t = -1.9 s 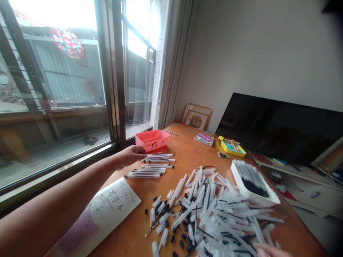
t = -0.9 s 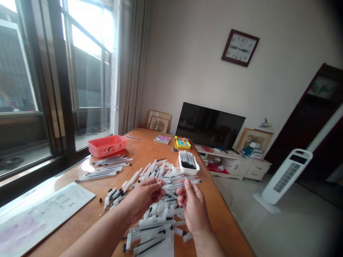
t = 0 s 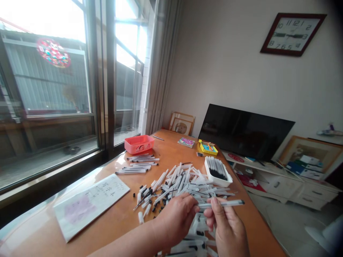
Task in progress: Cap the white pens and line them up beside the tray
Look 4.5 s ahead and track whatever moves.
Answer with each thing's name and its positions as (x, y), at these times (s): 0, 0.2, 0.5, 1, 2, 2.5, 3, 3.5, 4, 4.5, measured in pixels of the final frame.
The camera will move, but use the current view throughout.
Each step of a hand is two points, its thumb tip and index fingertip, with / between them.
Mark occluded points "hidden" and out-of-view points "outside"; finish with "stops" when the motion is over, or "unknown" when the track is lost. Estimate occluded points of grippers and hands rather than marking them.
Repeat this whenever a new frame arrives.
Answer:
translucent white pen: (221, 204) (219, 203) (223, 206) (217, 206) (221, 207) (236, 201) (214, 199) (216, 194) (187, 187) (186, 187)
left hand: (200, 209)/(200, 217) (202, 213)/(198, 221) (203, 213)/(203, 229) (204, 222)/(199, 218) (201, 207)/(204, 233) (189, 190)/(186, 186) (196, 201)/(194, 192) (194, 193)/(191, 196) (190, 189)/(189, 184) (192, 192)/(190, 186)
right hand: (215, 201)/(209, 202) (217, 200)/(210, 204) (219, 202)/(213, 206) (213, 199)/(209, 205) (222, 200)/(216, 206) (232, 197)/(224, 200) (218, 196)/(212, 195) (227, 194)/(218, 194) (210, 193)/(201, 197) (206, 193)/(197, 207)

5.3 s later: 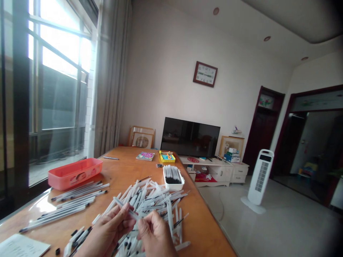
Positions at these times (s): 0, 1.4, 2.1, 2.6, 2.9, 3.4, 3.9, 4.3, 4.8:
translucent white pen: (129, 211) (126, 212) (119, 206) (124, 210) (105, 202) hidden hidden hidden hidden
thin black ink refill: hidden (134, 231) (136, 233) (144, 226) (148, 208) (158, 212) hidden hidden hidden
pile of white pen parts: (142, 211) (142, 211) (142, 211) (142, 211) (142, 211) (142, 211) (141, 224) (146, 218) (143, 217)
left hand: (133, 209)/(132, 211) (129, 206)/(130, 216) (127, 205)/(126, 211) (132, 208)/(131, 214) (117, 199)/(115, 203) (132, 216)/(131, 218) (148, 236)/(149, 214) (148, 221)/(147, 207) (136, 211)/(137, 199)
right hand: (143, 218)/(142, 230) (140, 224)/(141, 235) (143, 228)/(145, 236) (142, 225)/(140, 236) (163, 208)/(162, 216) (168, 209)/(168, 211) (178, 204)/(175, 205) (181, 206)/(178, 204) (173, 213)/(172, 211)

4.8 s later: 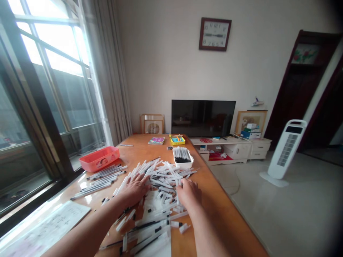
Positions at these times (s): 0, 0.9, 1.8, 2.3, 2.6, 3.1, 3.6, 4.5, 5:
thin black ink refill: hidden (168, 178) (184, 175) (187, 176) (186, 177) (185, 177) (188, 176) (190, 173) hidden
pile of white pen parts: (151, 190) (144, 192) (135, 186) (138, 183) (133, 187) (132, 187) (133, 182) (132, 187) (131, 182)
left hand: (148, 186)/(149, 177) (136, 184)/(143, 177) (155, 201)/(156, 185) (151, 187)/(150, 173) outside/(204, 225) (161, 202)/(163, 190) (151, 182)/(150, 181) (189, 174)/(185, 173) (163, 181)/(165, 180)
right hand: (180, 187)/(180, 185) (176, 180)/(173, 177) (195, 171)/(192, 171) (199, 170)/(196, 171) stops

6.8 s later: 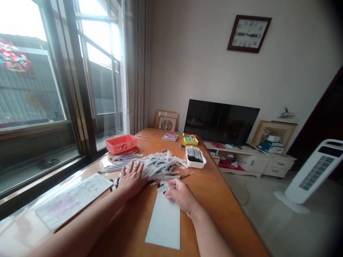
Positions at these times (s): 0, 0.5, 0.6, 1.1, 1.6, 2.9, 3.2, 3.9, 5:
thin black ink refill: hidden hidden hidden hidden hidden hidden hidden (187, 181) (198, 195)
pile of white pen parts: (150, 168) (150, 169) (149, 168) (141, 170) stops
left hand: (150, 178)/(143, 164) (151, 181)/(153, 168) (154, 177)/(157, 168) (140, 168)/(143, 164) (144, 178)/(145, 176) (143, 159)/(145, 158) (133, 156)/(137, 157) (140, 158)/(143, 163) (161, 171)/(163, 180)
right hand: (169, 190)/(169, 185) (171, 193)/(168, 190) (166, 197)/(163, 193) (176, 182)/(175, 181) (177, 180)/(176, 183) (186, 180)/(184, 176) (186, 176)/(183, 173) (191, 184)/(188, 182) (196, 195)/(198, 194)

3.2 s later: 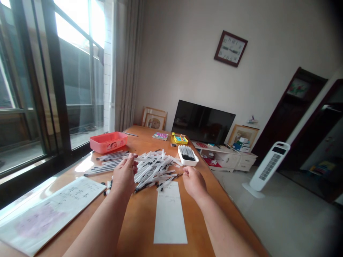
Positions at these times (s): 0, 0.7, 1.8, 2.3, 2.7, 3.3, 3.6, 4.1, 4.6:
thin black ink refill: hidden (184, 179) (195, 191) (181, 191) (175, 196) (189, 170) (187, 173) (181, 175) hidden
translucent white pen barrel: hidden hidden (161, 189) (168, 195) (168, 193) (173, 195) (172, 196) (171, 194) (171, 183)
left hand: (136, 154)/(137, 156) (143, 157)/(144, 162) (166, 170)/(166, 179) (177, 181)/(171, 189) (174, 178)/(169, 187) (183, 184)/(186, 187) (183, 184)/(186, 188) (180, 181)/(179, 186) (168, 170)/(166, 172)
right hand: (186, 174)/(182, 171) (188, 182)/(186, 180) (194, 192)/(196, 190) (180, 187)/(180, 188) (173, 190)/(173, 189) (193, 166)/(193, 167) (192, 167)/(191, 167) (183, 174)/(180, 178) (175, 178)/(174, 182)

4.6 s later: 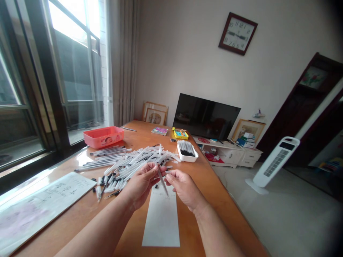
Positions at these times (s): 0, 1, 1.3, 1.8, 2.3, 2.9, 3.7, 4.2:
translucent white pen barrel: (163, 181) (172, 172) (170, 173) (164, 176) stops
left hand: (160, 167)/(158, 169) (152, 189)/(157, 187) (158, 174)/(157, 174) (155, 166)/(154, 166) (156, 167)/(155, 167) (156, 168)/(155, 169) (155, 166)/(155, 165) (154, 164)/(153, 171)
right hand: (167, 175)/(166, 179) (175, 178)/(174, 180) (174, 179)/(172, 180) (170, 183)/(168, 184) (170, 183)/(169, 184) (171, 183)/(168, 184) (170, 179)/(169, 185) (167, 181)/(168, 181)

